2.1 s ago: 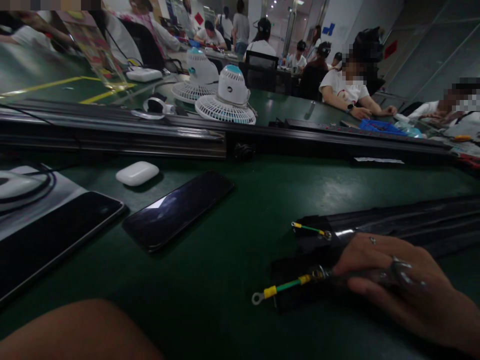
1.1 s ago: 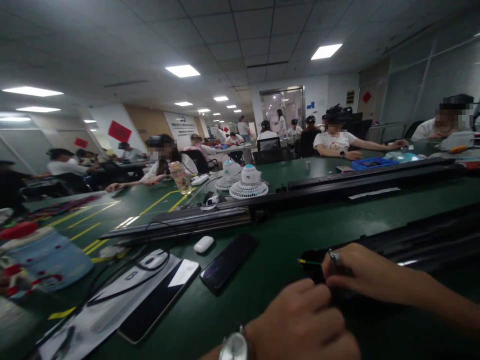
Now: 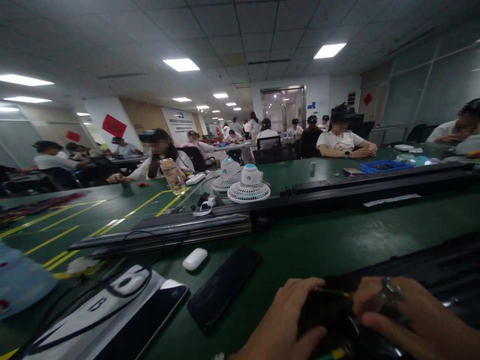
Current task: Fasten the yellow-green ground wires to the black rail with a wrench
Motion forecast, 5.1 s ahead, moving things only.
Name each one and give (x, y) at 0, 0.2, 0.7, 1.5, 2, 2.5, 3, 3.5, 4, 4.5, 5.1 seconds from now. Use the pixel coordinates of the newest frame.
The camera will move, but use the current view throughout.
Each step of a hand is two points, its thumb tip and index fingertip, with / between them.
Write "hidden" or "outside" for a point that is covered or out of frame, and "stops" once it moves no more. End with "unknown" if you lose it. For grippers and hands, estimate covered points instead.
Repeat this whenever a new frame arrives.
silver open-end wrench: (377, 302) (379, 303) (383, 308) (386, 328) (392, 322) (403, 349) (387, 314) (389, 322) (385, 330) (389, 333) (385, 313)
left hand: (317, 344)/(325, 288) (315, 341)/(324, 290) (328, 336)/(339, 313) (330, 333)/(339, 318) (329, 335)/(340, 318) (328, 335)/(338, 319) (330, 339)/(339, 320) stops
right hand: (363, 321)/(360, 324) (364, 321)/(362, 327) (371, 325)/(366, 325) (374, 341)/(364, 341) (376, 340)/(368, 333) (388, 344)/(377, 358) (378, 337)/(374, 330) (377, 338)/(372, 331) (381, 345)/(367, 342) (385, 347)/(371, 354) (375, 327)/(377, 320)

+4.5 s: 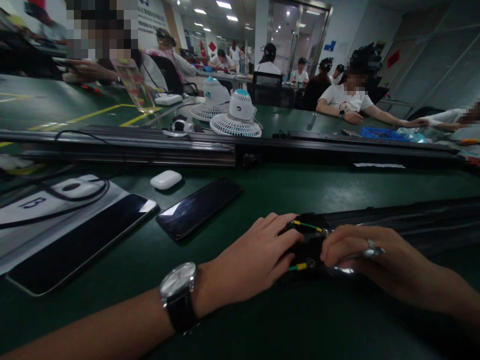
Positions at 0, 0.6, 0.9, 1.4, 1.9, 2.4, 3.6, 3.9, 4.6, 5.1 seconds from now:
silver open-end wrench: (353, 256) (354, 241) (354, 232) (352, 237) (352, 251) (347, 254) (347, 254) (349, 252) (350, 253) (350, 259)
right hand: (343, 265)/(330, 270) (341, 251)/(343, 247) (342, 237)/(342, 243) (333, 253)/(333, 259) (327, 264)/(326, 257) (324, 264)/(324, 259) (327, 266)/(325, 260) (329, 263)/(323, 262) (331, 262)/(325, 257) (327, 267)/(324, 263)

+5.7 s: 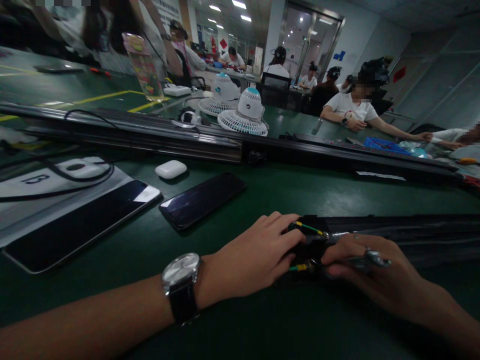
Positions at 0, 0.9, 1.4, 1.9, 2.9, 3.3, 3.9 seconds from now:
silver open-end wrench: (354, 262) (355, 267) (354, 262) (355, 265) (388, 254) (374, 246) (363, 250)
right hand: (334, 270)/(327, 266) (332, 272)/(327, 269) (331, 271)/(325, 264) (330, 272)/(326, 268) (355, 249)/(347, 251) (348, 245)/(343, 246) (343, 254)/(337, 254)

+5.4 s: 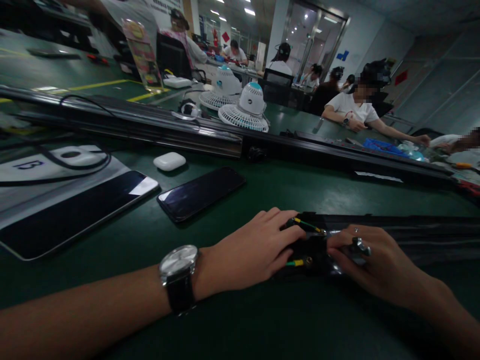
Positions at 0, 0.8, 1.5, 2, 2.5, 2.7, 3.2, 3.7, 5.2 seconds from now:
silver open-end wrench: (349, 247) (351, 241) (349, 241) (348, 239) (345, 244) (343, 247) (341, 249) (341, 250) (338, 252)
right hand: (334, 254)/(328, 254) (334, 249)/(329, 247) (334, 249)/(327, 246) (334, 248)/(327, 247) (333, 251)/(325, 252) (329, 256)/(325, 256) (328, 258)/(325, 259) (329, 259)/(324, 259) (328, 262)/(325, 260)

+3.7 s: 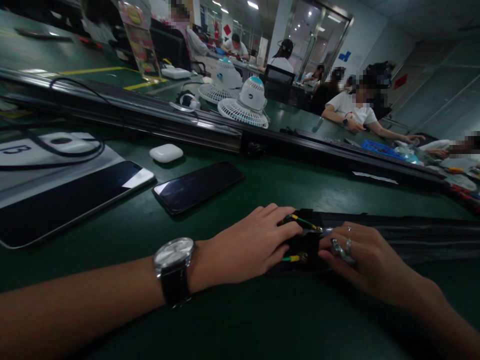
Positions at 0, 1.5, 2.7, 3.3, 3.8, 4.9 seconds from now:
silver open-end wrench: (337, 247) (333, 249) (320, 245) (315, 235) (314, 234) (359, 230)
right hand: (324, 256)/(320, 256) (324, 258)/(321, 256) (320, 259)/(320, 258) (321, 256)/(321, 259) (320, 255)/(319, 256) (342, 238)/(340, 243)

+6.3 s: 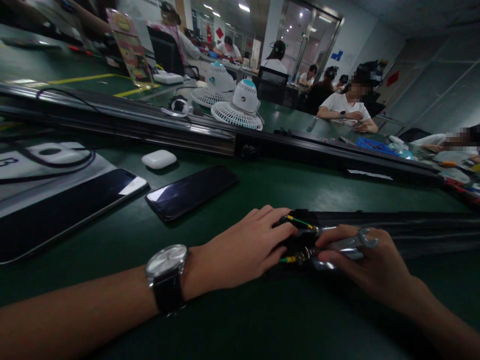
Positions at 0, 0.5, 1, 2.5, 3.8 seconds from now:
silver open-end wrench: (341, 246) (343, 255) (344, 249) (342, 252) (344, 258)
right hand: (319, 253)/(319, 250) (322, 263)/(317, 260) (324, 257)/(324, 251) (322, 263)/(322, 256) (320, 262)/(317, 255)

